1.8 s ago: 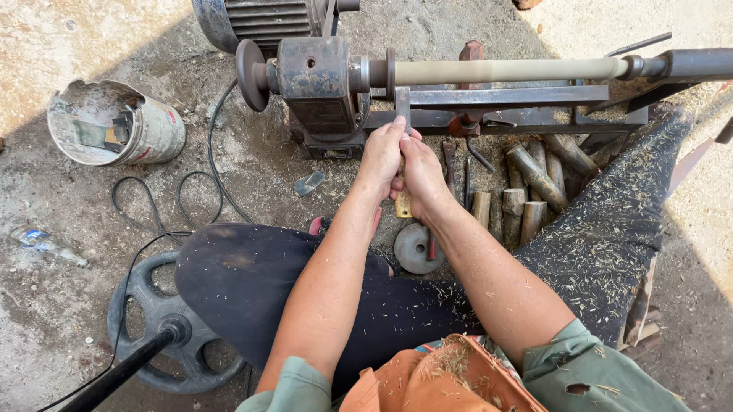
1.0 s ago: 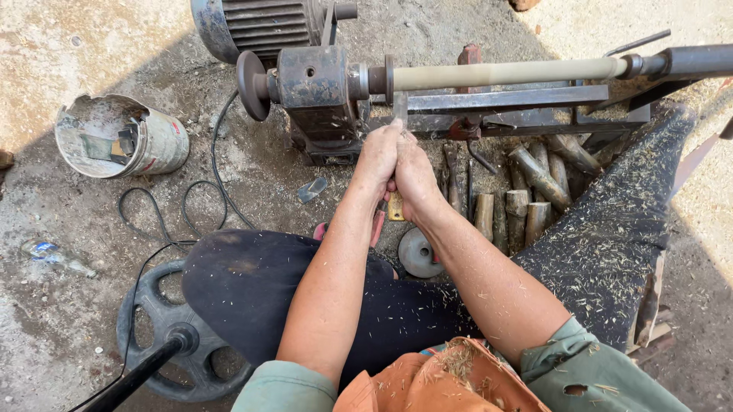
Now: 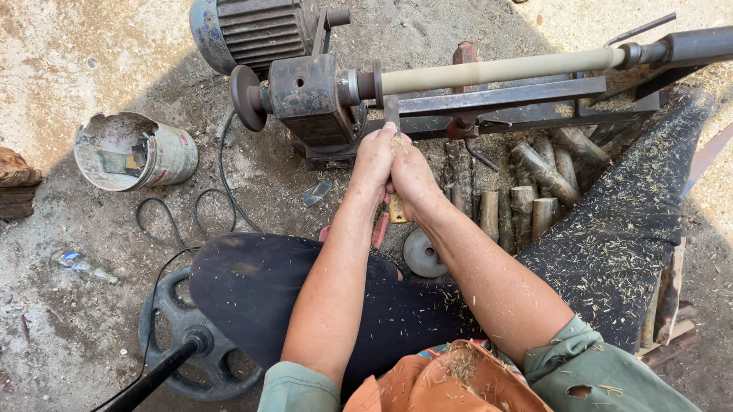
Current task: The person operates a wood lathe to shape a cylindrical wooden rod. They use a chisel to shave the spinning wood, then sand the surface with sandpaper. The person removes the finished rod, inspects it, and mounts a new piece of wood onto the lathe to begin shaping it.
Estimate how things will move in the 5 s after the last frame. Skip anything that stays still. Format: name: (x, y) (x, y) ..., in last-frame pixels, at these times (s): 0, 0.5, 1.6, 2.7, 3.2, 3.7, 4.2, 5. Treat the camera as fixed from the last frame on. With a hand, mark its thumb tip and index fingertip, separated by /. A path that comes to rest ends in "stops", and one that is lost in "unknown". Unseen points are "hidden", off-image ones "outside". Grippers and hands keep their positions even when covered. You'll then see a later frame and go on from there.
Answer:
flat chisel with yellow wooden handle: (394, 159) (390, 160) (396, 158) (407, 162) (417, 162) (428, 162) (440, 160) (471, 158)
left hand: (389, 120)/(407, 137) (387, 121)/(400, 140) (393, 122)/(407, 144) (403, 126)/(417, 143) (412, 126)/(426, 145) (423, 127)/(437, 144) (431, 128)/(436, 142) (463, 122)/(472, 140)
right hand: (393, 142)/(377, 155) (386, 149)/(372, 163) (394, 162)/(382, 165) (403, 144)/(393, 141) (414, 171)/(402, 174) (423, 142)/(412, 145) (445, 142)/(430, 143) (474, 143)/(458, 152)

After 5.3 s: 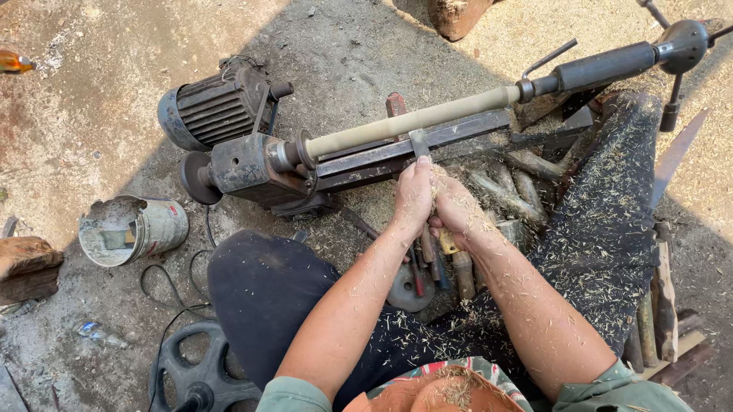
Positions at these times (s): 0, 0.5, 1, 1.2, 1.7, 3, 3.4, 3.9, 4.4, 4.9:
flat chisel with yellow wooden handle: (433, 191) (449, 189) (468, 181) (492, 174) (505, 171) (500, 167) (498, 167) (492, 169) (477, 169) (463, 173)
left hand: (421, 158)/(437, 172) (439, 156)/(449, 174) (455, 145)/(466, 160) (484, 141)/(498, 162) (498, 132)/(508, 151) (491, 128)/(505, 147) (491, 128)/(504, 147) (484, 129)/(496, 147) (468, 131)/(481, 146) (453, 133)/(466, 147)
right hand: (429, 177)/(419, 193) (443, 176)/(429, 188) (469, 178)/(456, 188) (485, 160)/(472, 172) (497, 158)/(486, 172) (491, 152)/(480, 168) (487, 153)/(474, 168) (479, 156)/(465, 168) (465, 155)/(453, 171) (452, 160)/(440, 176)

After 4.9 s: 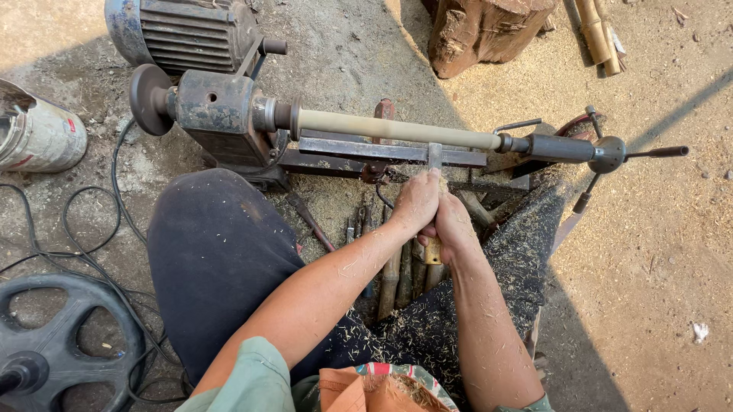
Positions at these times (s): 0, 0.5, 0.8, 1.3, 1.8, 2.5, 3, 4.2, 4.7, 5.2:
flat chisel with yellow wooden handle: (433, 204) (414, 203) (399, 201) (390, 200) (384, 199) (365, 198) (354, 198) (321, 202) (315, 200) (322, 203)
left hand: (434, 167)/(435, 184) (412, 168)/(414, 184) (398, 166)/(401, 179) (390, 165)/(394, 181) (380, 166)/(385, 184) (363, 161)/(370, 179) (350, 159)/(359, 179) (320, 166)/(331, 186) (316, 166)/(326, 185) (323, 167)/(332, 187)
right hand: (434, 188)/(419, 199) (414, 188)/(402, 200) (400, 186)/(385, 199) (392, 183)/(378, 198) (385, 183)/(369, 196) (364, 181)/(349, 195) (353, 182)/(338, 192) (321, 184)/(305, 196) (315, 189)/(300, 197) (319, 196)/(309, 199)

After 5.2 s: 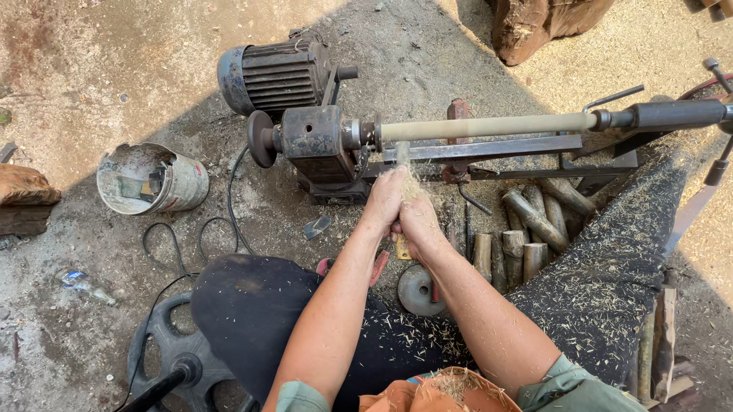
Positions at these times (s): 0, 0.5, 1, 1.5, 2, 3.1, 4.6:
flat chisel with yellow wooden handle: (403, 200) (414, 200) (427, 199) (440, 199) (465, 200) (523, 202) (493, 199)
left hand: (400, 166)/(411, 184) (409, 166)/(422, 183) (425, 163)/(434, 180) (438, 165)/(446, 178) (462, 165)/(468, 182) (523, 165)/(528, 187) (489, 163)/(495, 186)
right hand: (400, 194)/(391, 198) (412, 190)/(402, 205) (426, 187)/(414, 196) (439, 201)/(429, 197) (465, 194)/(453, 195) (518, 191)/(515, 206) (491, 181)/(484, 198)

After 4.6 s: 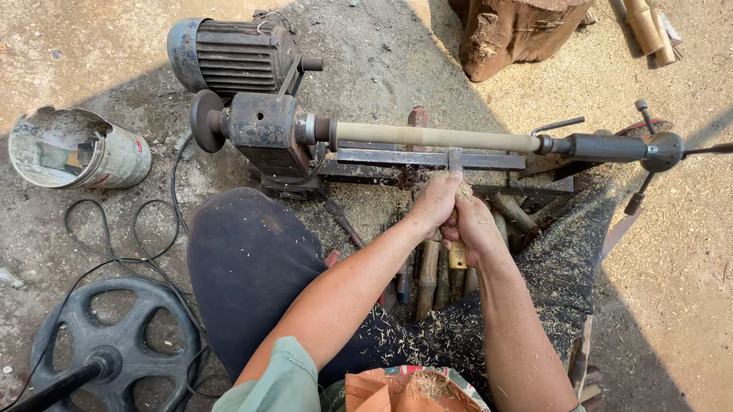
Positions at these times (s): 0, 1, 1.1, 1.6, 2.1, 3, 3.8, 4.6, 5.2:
flat chisel with yellow wooden handle: (457, 208) (413, 204) (408, 203) (386, 201) (370, 202) (358, 196) (379, 208) (375, 229) (373, 244)
metal lathe tool rest: (431, 159) (431, 159) (431, 159) (431, 159) (431, 159) (431, 159) (431, 159) (431, 159) (400, 163)
left hand: (458, 172)/(460, 196) (410, 169)/(415, 188) (406, 168)/(412, 188) (383, 165)/(389, 191) (367, 167)/(376, 188) (361, 164)/(367, 182) (382, 174)/(387, 191) (390, 208)/(374, 215) (389, 238)/(376, 241)
right hand: (457, 190)/(449, 207) (409, 191)/(400, 203) (405, 190)/(396, 203) (383, 183)/(372, 199) (369, 190)/(357, 201) (359, 185)/(348, 189) (378, 197)/(367, 206) (440, 262)/(446, 266) (409, 205)/(410, 212)

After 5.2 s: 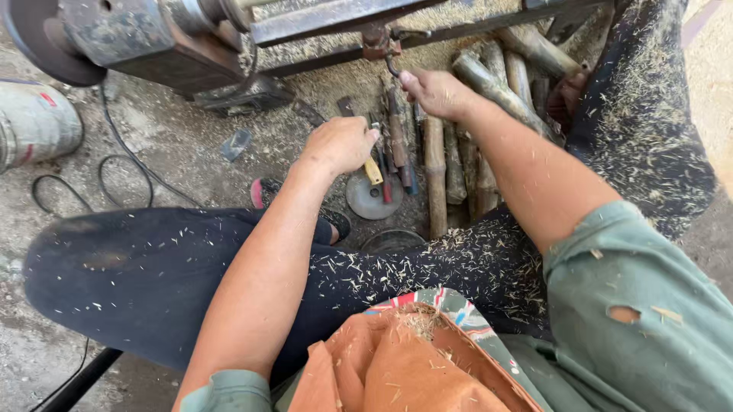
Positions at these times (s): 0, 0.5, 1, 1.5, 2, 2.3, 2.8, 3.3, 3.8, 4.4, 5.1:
metal lathe tool rest: (366, 9) (390, 65) (410, 76) (413, 64) (389, 88) (389, 88) (389, 88) (457, 57) (464, 81) stops
reddish sandpaper sheet: (568, 97) (568, 97) (583, 111) outside (496, 31) (362, 23) outside outside outside outside outside
left hand: (376, 133)/(362, 138) (427, 178)/(410, 176) (446, 150)/(427, 148) (473, 128)/(459, 140) (430, 4)/outside outside outside (368, 56)/(377, 45) outside outside outside
right hand: (403, 75)/(409, 84) (400, 126)/(424, 135) (592, 96)/(596, 73) (732, 87)/outside (523, 104)/(554, 39) (396, 76)/(401, 29) (357, 42)/(371, 2) (388, 32)/(403, 6) (352, 60)/(369, 32) (328, 52)/(327, 8) (333, 46)/(351, 10)

